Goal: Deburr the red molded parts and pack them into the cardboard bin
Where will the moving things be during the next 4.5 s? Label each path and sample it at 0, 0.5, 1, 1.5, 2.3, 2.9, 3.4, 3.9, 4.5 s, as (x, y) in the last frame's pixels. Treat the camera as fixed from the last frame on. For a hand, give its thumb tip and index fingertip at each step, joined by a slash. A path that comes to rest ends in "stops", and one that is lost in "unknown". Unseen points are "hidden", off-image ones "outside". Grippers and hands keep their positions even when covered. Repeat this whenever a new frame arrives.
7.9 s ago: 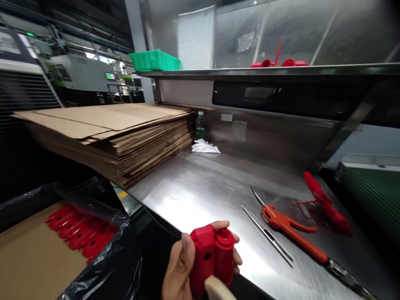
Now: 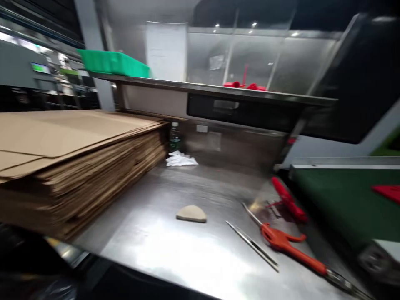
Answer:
pair of red molded parts joined by a sprue: (288, 199) (281, 192) (263, 247) (241, 246) (242, 263) (216, 282) (224, 275) (227, 284) (218, 288)

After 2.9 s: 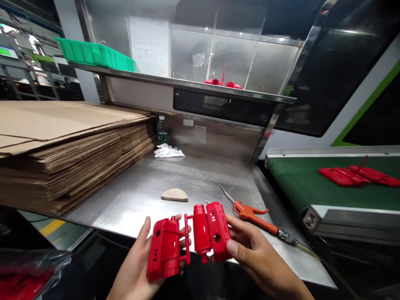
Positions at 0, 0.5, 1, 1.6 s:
pair of red molded parts joined by a sprue: (188, 239) (196, 235) (198, 242) (191, 245)
left hand: (157, 221)/(182, 217) (156, 220)/(187, 220) (174, 225)/(192, 236) (166, 227)/(173, 227)
right hand: (228, 244)/(215, 209) (236, 219)/(223, 216) (238, 247)/(228, 231) (224, 235)/(217, 221)

